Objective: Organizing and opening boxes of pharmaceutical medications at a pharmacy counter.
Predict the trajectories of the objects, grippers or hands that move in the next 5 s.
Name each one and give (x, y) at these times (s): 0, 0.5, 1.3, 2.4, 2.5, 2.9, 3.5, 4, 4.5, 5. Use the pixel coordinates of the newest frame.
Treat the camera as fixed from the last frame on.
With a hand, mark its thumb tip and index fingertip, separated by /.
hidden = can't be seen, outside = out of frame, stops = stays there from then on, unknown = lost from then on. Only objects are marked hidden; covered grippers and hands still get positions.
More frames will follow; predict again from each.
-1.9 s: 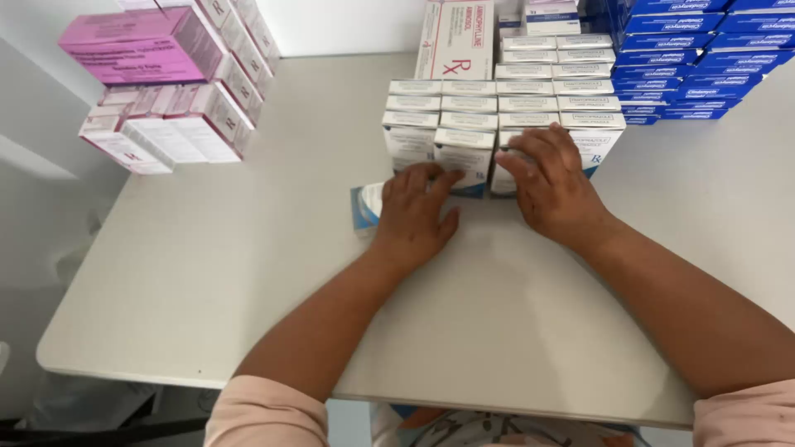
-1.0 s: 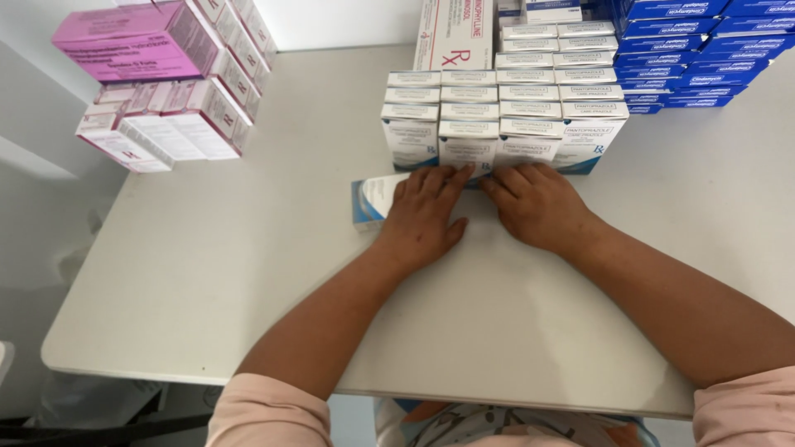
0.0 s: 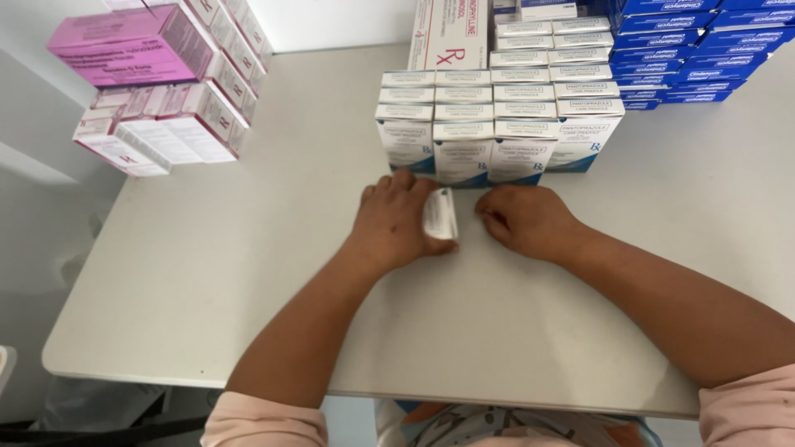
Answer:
white and teal medicine box: (432, 214) (467, 214) (465, 208) (467, 248) stops
clear plastic vial tray: hidden hidden hidden (518, 190) (504, 208) (468, 191) stops
glass vial with blue cap: hidden hidden hidden (526, 210) (510, 226) (478, 211) (483, 204) (506, 141) (527, 128) (499, 165)
clear glass ampoule: hidden hidden hidden (501, 206) (487, 226) (460, 212) (450, 204) stops
left hand: (451, 252)/(434, 184) (477, 249)/(476, 185) (478, 235)/(462, 174) (477, 212)/(490, 191) (462, 200)/(504, 207) (440, 180)/(488, 179) (434, 169)/(479, 173) stops
right hand: (487, 220)/(483, 212) (489, 222)/(485, 185) (503, 217)/(482, 209) (540, 152)/(534, 163) (522, 170)/(516, 178) (496, 202)/(480, 178) (495, 209)/(492, 188) (541, 146)/(530, 143) (549, 143)/(544, 129) (530, 156)/(526, 146)

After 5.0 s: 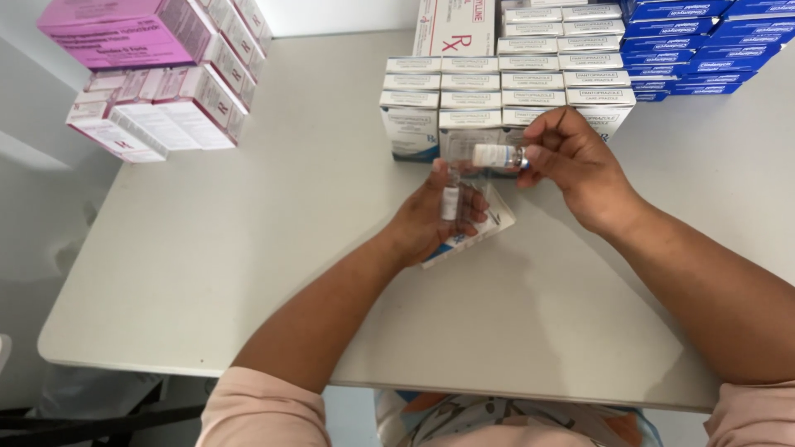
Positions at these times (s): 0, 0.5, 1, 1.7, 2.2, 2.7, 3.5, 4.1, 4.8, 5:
white and teal medicine box: (478, 228) (478, 228) (478, 228) (478, 228) (478, 228) (478, 228) (467, 236) (464, 220) (464, 204) (467, 199)
clear plastic vial tray: (466, 184) (464, 184) (466, 181) (468, 194) (477, 196) (472, 185) (481, 191) (526, 199) (527, 180) (530, 187)
glass vial with blue cap: (501, 156) (493, 171) (480, 194) (473, 207) (478, 218) (475, 195) (501, 205) (523, 213) (520, 193) (522, 204)
clear glass ampoule: (450, 199) (448, 199) (450, 202) (460, 213) (468, 215) (483, 205) (480, 203) (511, 197) (515, 175) (516, 186)
left hand: (435, 159)/(479, 170) (433, 157)/(482, 171) (438, 163)/(483, 169) (458, 175)/(488, 179) (467, 181)/(491, 189) (457, 173)/(489, 180) (488, 220)/(482, 169) (491, 257)/(482, 188) (462, 237)/(472, 157) (461, 229)/(477, 158)
right hand: (531, 148)/(528, 138) (518, 169)/(517, 153) (491, 204)/(491, 176) (488, 213)/(479, 155) (496, 201)/(505, 165) (518, 177)/(515, 162) (487, 186)/(487, 166) (544, 180)/(536, 171) (551, 166)/(543, 156) (549, 170)/(542, 165)

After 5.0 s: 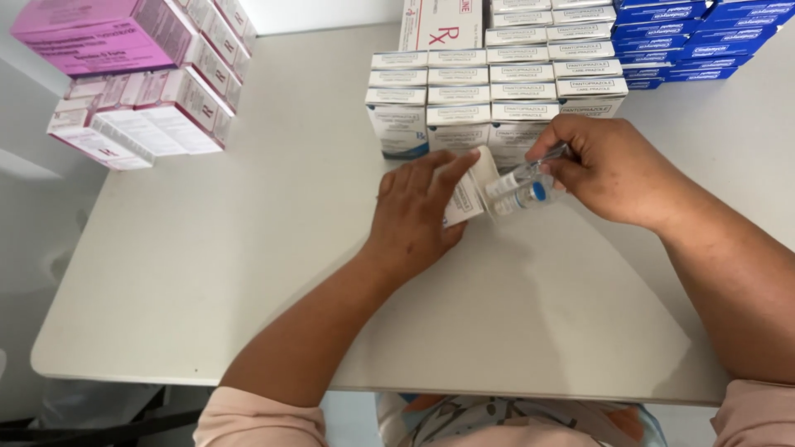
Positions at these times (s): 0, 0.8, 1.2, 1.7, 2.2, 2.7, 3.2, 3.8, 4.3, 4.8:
white and teal medicine box: (461, 197) (465, 193) (467, 180) (477, 184) (480, 194) (475, 199) (472, 201) (472, 202) (468, 204) (468, 207)
clear plastic vial tray: (525, 183) (512, 163) hidden hidden hidden hidden hidden hidden hidden hidden
glass vial with blue cap: (518, 200) (512, 179) hidden hidden hidden hidden hidden hidden hidden hidden
clear glass ampoule: (512, 181) (496, 164) hidden hidden hidden hidden hidden hidden hidden hidden
left hand: (457, 226)/(471, 154) (482, 217)/(453, 143) (459, 192)/(423, 136) (457, 202)/(445, 174) (459, 197)/(436, 168) (444, 182)/(448, 172) (442, 181)/(448, 175) (442, 180)/(448, 175) (457, 192)/(445, 179) (469, 198)/(447, 181)
right hand: (545, 165)/(537, 159) (537, 148)/(566, 113) (502, 196)/(497, 157) (520, 166)/(510, 144) (504, 171)/(497, 155) (501, 179)/(489, 172) (499, 185)/(492, 185) (497, 186)/(492, 187) (493, 194)/(491, 185) (481, 201)/(492, 184)

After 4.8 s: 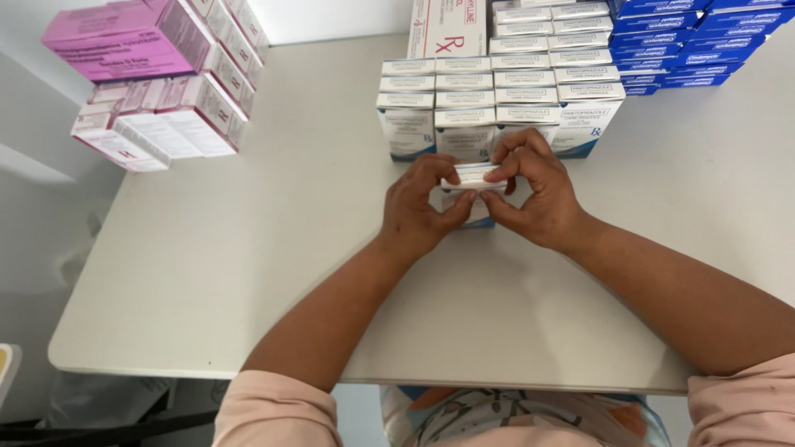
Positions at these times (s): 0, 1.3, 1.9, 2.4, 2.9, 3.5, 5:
white and teal medicine box: (472, 194) (458, 186) (403, 156) (410, 147) stops
left hand: (472, 196)/(451, 179) (447, 193)/(426, 160) (386, 166)/(377, 128) (409, 175)/(369, 110) (437, 172)/(390, 107) (430, 171)/(378, 104) (422, 172)/(379, 108)
right hand: (483, 198)/(494, 181) (484, 219)/(491, 145) (481, 225)/(462, 204) (481, 224)/(470, 217) stops

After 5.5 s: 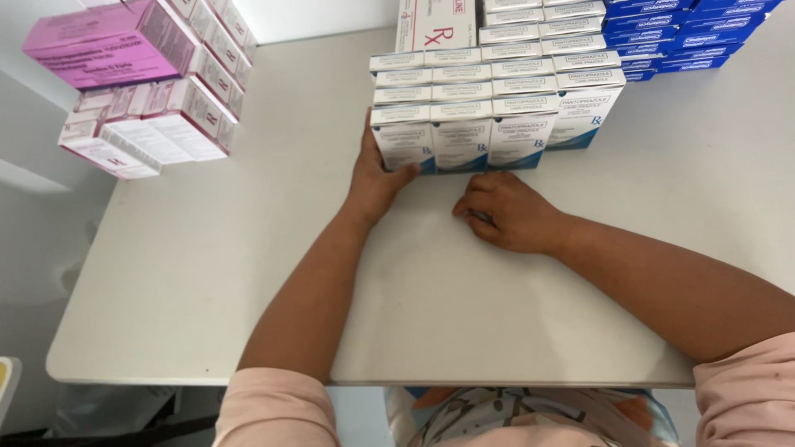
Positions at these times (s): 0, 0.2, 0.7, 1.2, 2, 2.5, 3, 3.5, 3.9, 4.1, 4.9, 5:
white and teal medicine box: (405, 144) (405, 144) (408, 145) (412, 144) (414, 146) (416, 147) (421, 147) stops
block of white and teal medicine boxes: (494, 108) (495, 108) (499, 109) (502, 108) (504, 109) (507, 110) stops
left hand: (417, 168)/(373, 108) (418, 169)/(378, 110) (422, 171)/(391, 119) (422, 170)/(373, 109) (422, 169)/(372, 111) (426, 174)/(399, 116) (424, 170)/(382, 110) (430, 178)/(403, 122) (436, 179)/(395, 113) (437, 183)/(396, 114) (427, 183)/(386, 114) (427, 179)/(379, 114)
right hand: (470, 223)/(460, 217) (470, 224)/(460, 217) (469, 223)/(459, 216) (469, 222)/(459, 215) (469, 223)/(459, 216) (469, 224)/(460, 218) (468, 222)/(458, 216) (468, 223)/(458, 217) (469, 223)/(459, 216) (468, 223)/(458, 215) (663, 45)/(648, 47) (673, 25)/(668, 29)

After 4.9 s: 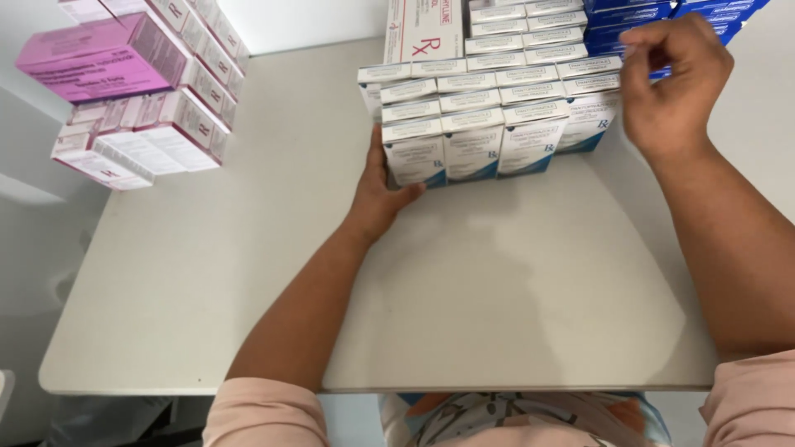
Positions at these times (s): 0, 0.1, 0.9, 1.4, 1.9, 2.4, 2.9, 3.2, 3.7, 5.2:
white and teal medicine box: (416, 158) (415, 157) (406, 159) (407, 171) (388, 166) (389, 160) (386, 147) stops
block of white and teal medicine boxes: (504, 117) (503, 116) (494, 119) (494, 124) (482, 125) stops
left hand: (421, 190)/(379, 122) (420, 186)/(371, 122) (415, 187)/(372, 122) (415, 192)/(380, 124) (399, 183)/(366, 113) (402, 176)/(362, 109) (393, 171)/(371, 127) (410, 176)/(338, 105) (412, 182)/(346, 104) (411, 181)/(358, 106)
right hand: (649, 54)/(633, 56) (657, 34)/(653, 38) (629, 68)/(595, 66) (626, 69)/(590, 65) (617, 67)/(583, 72) (618, 70)/(591, 67) (600, 70)/(576, 77) (617, 62)/(578, 66) (611, 64)/(568, 70) (596, 68)/(564, 74)

